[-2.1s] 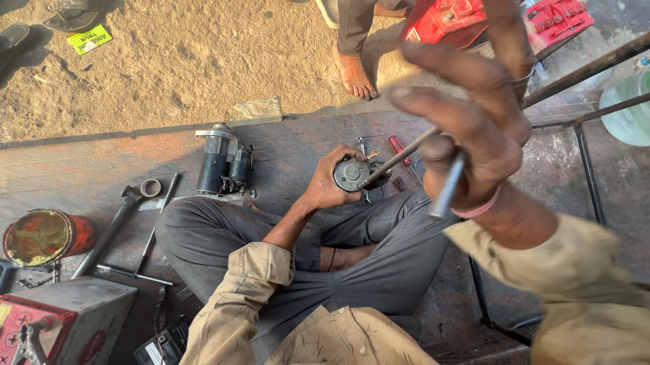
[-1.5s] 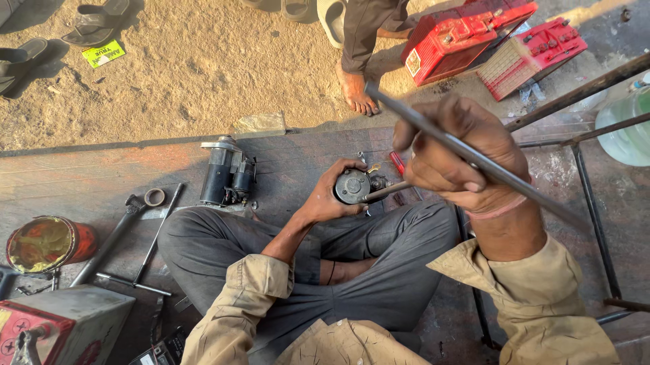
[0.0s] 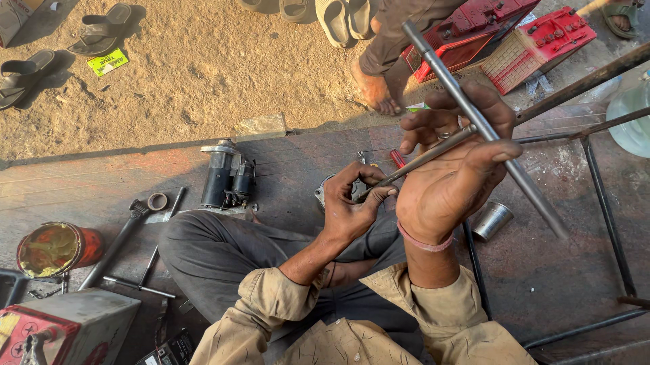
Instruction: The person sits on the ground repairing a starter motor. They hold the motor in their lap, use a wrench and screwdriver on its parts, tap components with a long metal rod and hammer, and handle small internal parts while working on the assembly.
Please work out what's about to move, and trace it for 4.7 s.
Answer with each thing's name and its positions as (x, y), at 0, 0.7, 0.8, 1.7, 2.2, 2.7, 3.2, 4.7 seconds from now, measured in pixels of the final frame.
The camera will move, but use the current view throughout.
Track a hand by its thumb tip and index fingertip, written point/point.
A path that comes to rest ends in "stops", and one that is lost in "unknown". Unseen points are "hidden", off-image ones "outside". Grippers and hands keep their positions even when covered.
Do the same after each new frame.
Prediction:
long T-handle socket wrench: (457, 138) (408, 155) (410, 193) (426, 167) (441, 159) (461, 183) (481, 137) (496, 145)
left hand: (393, 188)/(382, 181) (385, 201)/(384, 179) (384, 203)/(384, 183) (375, 201)/(383, 182) (376, 202)/(383, 184) (383, 209)/(390, 192) (381, 203)/(390, 185) (383, 200)/(396, 182)
right hand: (512, 155)/(460, 105) (398, 139)/(392, 113) (379, 166)/(374, 119) unknown

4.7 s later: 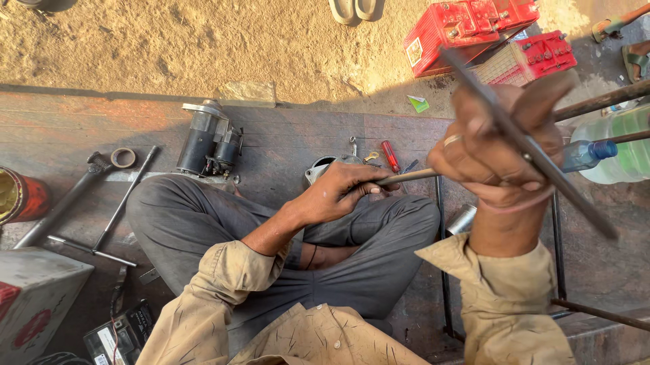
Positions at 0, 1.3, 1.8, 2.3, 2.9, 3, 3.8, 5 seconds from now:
long T-handle socket wrench: (503, 152) (491, 154) (472, 142) (487, 144) (462, 138) (464, 140) (468, 132) (470, 144)
left hand: (374, 190)/(390, 174) (381, 191)/(380, 173) (379, 189)/(378, 171) (378, 187)/(391, 171) (385, 186)/(375, 168) (385, 187)/(374, 167) (382, 184)/(380, 165) (374, 182)/(392, 172)
right hand: (569, 80)/(484, 131) (476, 163)/(449, 151) (466, 167)/(438, 142) (486, 159)/(451, 144) (491, 146)/(462, 119) (493, 149)/(467, 121) (474, 141)/(448, 127) (482, 152)/(452, 155)

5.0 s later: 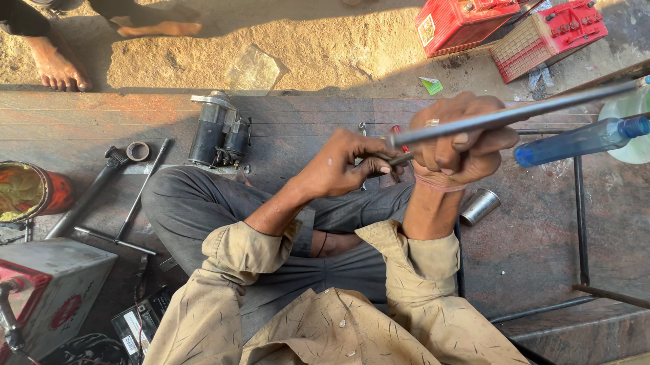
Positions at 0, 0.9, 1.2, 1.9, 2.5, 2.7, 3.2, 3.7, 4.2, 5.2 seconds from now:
long T-handle socket wrench: (482, 124) (456, 116) (466, 118) (464, 119) (466, 133) (463, 130) (472, 120) (465, 110) (488, 120) (474, 127)
left hand: (383, 168)/(401, 156) (372, 166)/(392, 155) (390, 177)/(383, 150) (390, 179)/(394, 145) (390, 184)/(389, 149) (380, 174)/(398, 156) (388, 177)/(392, 150) (372, 164)/(391, 150) (388, 183)/(396, 147) (381, 175)/(392, 155)
right hand: (494, 132)/(462, 136) (500, 115)/(451, 122) (470, 132)/(446, 109) (472, 126)/(474, 106) (498, 123)/(473, 98) (503, 123)/(468, 102) (465, 127)/(463, 109) (486, 120)/(453, 93) (482, 129)/(458, 111) (491, 141)/(456, 112)

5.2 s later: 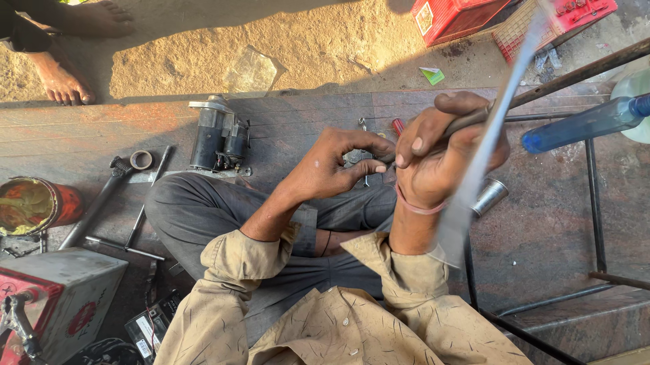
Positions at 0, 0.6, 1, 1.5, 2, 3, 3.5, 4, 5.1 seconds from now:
long T-handle socket wrench: (472, 118) (464, 123) (464, 116) (466, 122) (473, 115) (503, 90) (477, 60) (423, 65) (418, 67)
left hand: (381, 171)/(391, 151) (391, 173)/(387, 143) (386, 170)/(394, 149) (378, 163)/(394, 149) (386, 172)/(401, 144) (381, 147)/(398, 127) (368, 129)/(387, 109) (360, 129)/(372, 114) (368, 141)/(366, 106)
right hand: (487, 133)/(451, 104) (479, 123)/(459, 94) (446, 116)/(480, 99) (487, 145)/(489, 84) (504, 120)/(483, 83) (538, 97)/(528, 36) (500, 65)/(477, 26) (456, 62)/(425, 51) (430, 62)/(413, 48)

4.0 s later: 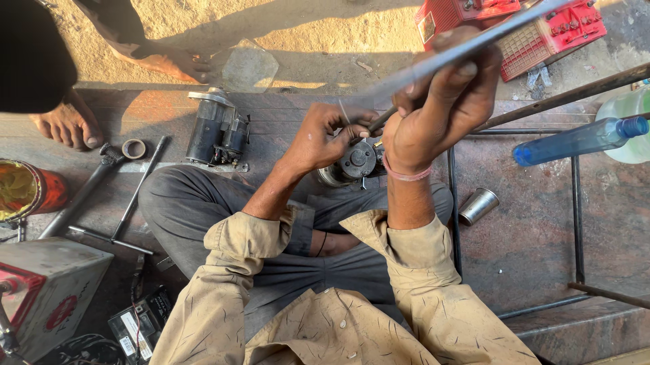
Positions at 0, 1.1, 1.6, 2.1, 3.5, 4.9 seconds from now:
long T-handle socket wrench: (432, 73) (428, 75) (434, 61) (427, 56) (405, 65) (423, 85)
left hand: (362, 131)/(375, 118) (371, 144)/(370, 110) (372, 143)/(372, 118) (367, 144)/(366, 118) (350, 148)/(362, 128) (354, 154)/(359, 125)
right hand: (471, 72)/(439, 59) (446, 71)/(428, 55) (433, 68)/(435, 48) (408, 67)/(446, 46) (394, 85)/(402, 54) (387, 86)/(391, 70)

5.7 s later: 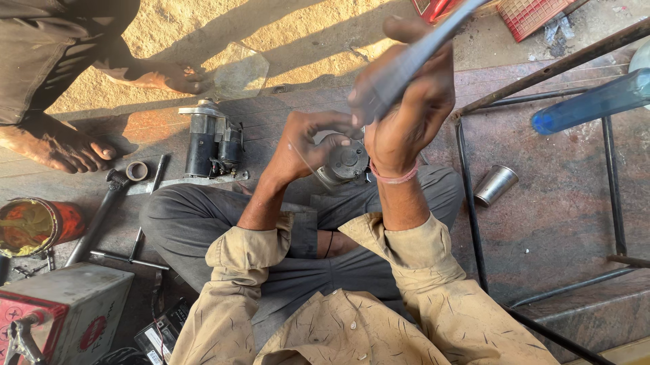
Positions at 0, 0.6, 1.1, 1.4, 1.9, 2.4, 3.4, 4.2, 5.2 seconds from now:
long T-handle socket wrench: (408, 66) (408, 64) (422, 56) (407, 56) (401, 60) (404, 48) (408, 44) (402, 36) (415, 46)
left hand: (345, 143)/(357, 118) (356, 151)/(355, 113) (345, 147)/(358, 121) (356, 156)/(349, 111) (346, 146)/(353, 118) (348, 156)/(355, 115) (357, 182)/(359, 138) stops
right hand: (426, 76)/(389, 40) (374, 103)/(388, 52) (422, 84)/(392, 39) (371, 77)/(412, 50) (383, 91)/(389, 43) (385, 79)/(397, 60) (396, 75)/(390, 59) (413, 47)/(365, 57) (434, 49)/(395, 50)

